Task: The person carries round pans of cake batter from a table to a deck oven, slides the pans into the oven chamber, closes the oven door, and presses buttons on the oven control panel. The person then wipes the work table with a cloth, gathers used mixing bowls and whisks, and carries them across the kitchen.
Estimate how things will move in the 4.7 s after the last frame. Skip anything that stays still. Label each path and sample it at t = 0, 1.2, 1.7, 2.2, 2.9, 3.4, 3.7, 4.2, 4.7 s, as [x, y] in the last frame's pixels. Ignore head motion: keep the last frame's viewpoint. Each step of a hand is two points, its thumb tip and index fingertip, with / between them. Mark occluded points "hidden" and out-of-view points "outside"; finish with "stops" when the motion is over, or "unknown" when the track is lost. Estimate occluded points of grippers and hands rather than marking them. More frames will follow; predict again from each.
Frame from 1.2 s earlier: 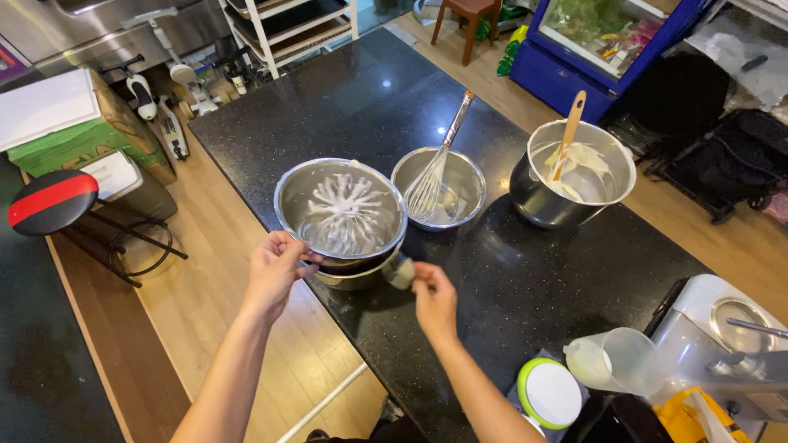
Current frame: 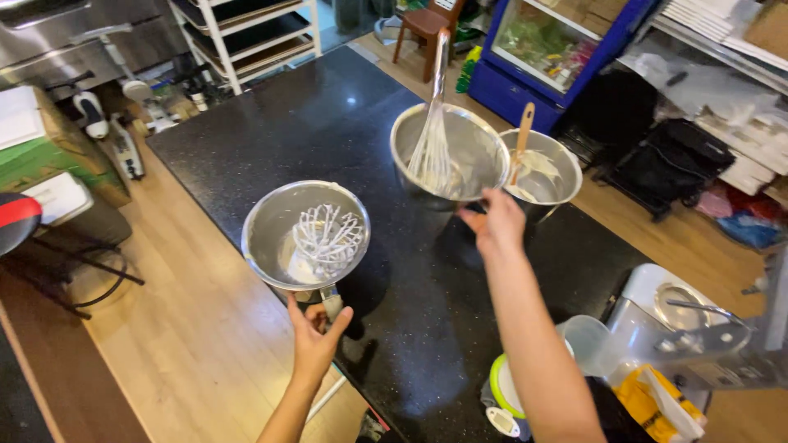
steel mixer bowl with handle: [307, 241] [308, 240] [312, 219] [303, 182] [249, 127] [222, 78] [216, 73] [276, 67] [346, 7]
wire mixer whisk attachment: [327, 239] [324, 244] [324, 226] [314, 191] [250, 135] [213, 85] [207, 76] [268, 68] [340, 10]
shallow steel mixing bowl: [449, 155] [545, 164] [534, 177] [500, 179] [382, 154] [314, 93] [302, 83] [319, 58] outside
balloon whisk with steel handle: [435, 121] [530, 136] [539, 151] [524, 218] [388, 195] [306, 117] [284, 100] [297, 62] outside
deep steel mixer bowl with batter residue: [537, 176] [537, 176] [537, 176] [462, 192] [342, 165] [284, 92] [273, 80] [288, 45] outside
wooden-handled spatula: [522, 139] [522, 139] [522, 139] [547, 224] [403, 203] [303, 106] [270, 78] [279, 12] outside
left hand: [346, 313]/[287, 288] [343, 301]/[284, 288] [321, 270]/[280, 266] [296, 226]/[287, 230] [214, 150]/[209, 148] [178, 83]/[176, 82] [174, 47]/[183, 59] [246, 36]/[249, 39] outside
right hand: [488, 189]/[484, 191] [612, 153]/[596, 152] [593, 194]/[581, 190] [483, 243]/[464, 241] [373, 224]/[369, 223] [302, 164]/[299, 163] [280, 151]/[279, 148] [278, 112]/[278, 113] [388, 27]/[380, 35]

